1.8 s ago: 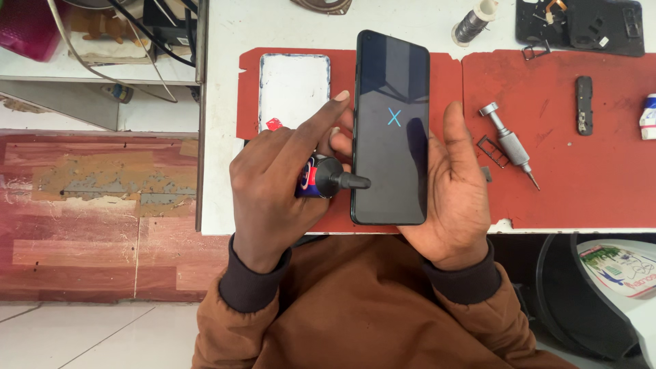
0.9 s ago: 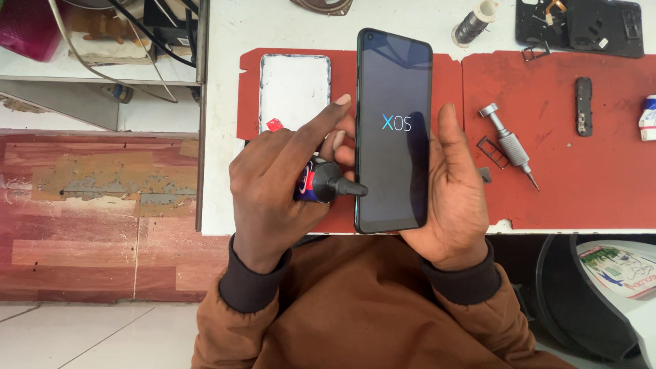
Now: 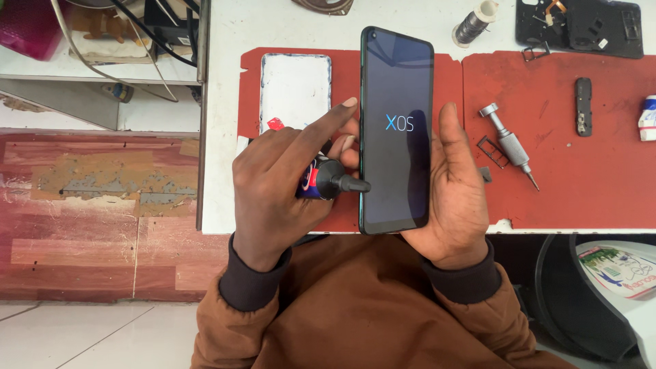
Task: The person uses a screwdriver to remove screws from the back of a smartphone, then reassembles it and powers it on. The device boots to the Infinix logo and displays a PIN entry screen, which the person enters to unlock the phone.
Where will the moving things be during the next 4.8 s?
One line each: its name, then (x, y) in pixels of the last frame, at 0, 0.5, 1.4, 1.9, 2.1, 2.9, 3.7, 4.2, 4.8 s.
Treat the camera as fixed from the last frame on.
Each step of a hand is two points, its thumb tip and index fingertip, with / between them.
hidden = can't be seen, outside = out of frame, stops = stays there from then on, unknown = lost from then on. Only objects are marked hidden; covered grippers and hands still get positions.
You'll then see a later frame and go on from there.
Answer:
black smartphone: (397, 129) (396, 129) (395, 125) (397, 126) (397, 126) (396, 126) (387, 119) (389, 119) (387, 127)
blue and red glue tube with black nozzle: (310, 177) (300, 190) (261, 215) (265, 211) (271, 210) (286, 208) (274, 231) (277, 228) (305, 213)
left hand: (338, 161)/(346, 100) (338, 138)/(339, 111) (317, 173)/(283, 199) (298, 164)/(286, 203) (297, 180)/(291, 205) (323, 186)/(307, 216) (335, 197)/(291, 218) (327, 180)/(311, 189) (389, 211)/(359, 159)
right hand: (458, 110)/(373, 107) (458, 111)/(378, 105) (456, 109)/(378, 100) (458, 109)/(378, 101) (459, 110)/(379, 103) (458, 110)/(379, 102) (376, 207)/(380, 93) (387, 181)/(374, 96) (398, 155)/(375, 114)

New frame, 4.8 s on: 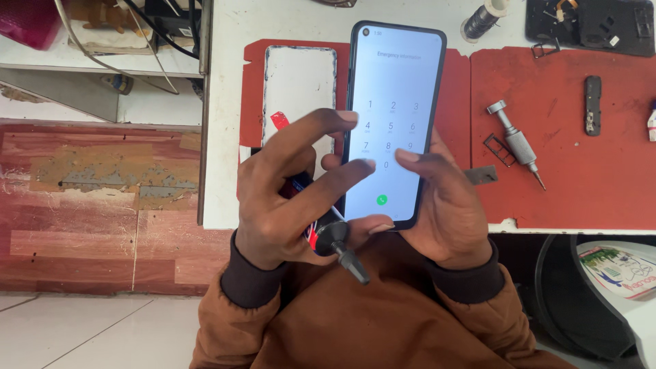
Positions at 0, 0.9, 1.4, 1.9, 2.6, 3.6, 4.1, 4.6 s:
black smartphone: (394, 125) (392, 127) (387, 133) (384, 132) (389, 130) (404, 125) (412, 122) (428, 124)
blue and red glue tube with black nozzle: (309, 213) (310, 201) (311, 196) (321, 200) (254, 208) (208, 192) (206, 195) (209, 183)
left hand: (395, 212)/(366, 158) (393, 232)/(368, 137) (394, 215)/(371, 105) (402, 224)/(379, 101) (287, 142)/(287, 140) (215, 137)/(215, 124) (214, 150)/(209, 137) (238, 132)/(198, 108)
right hand: (405, 154)/(381, 111) (415, 144)/(379, 104) (426, 132)/(377, 115) (436, 132)/(381, 111) (456, 115)/(367, 104) (461, 111)/(391, 91) (464, 115)/(409, 91) (477, 119)/(425, 89)

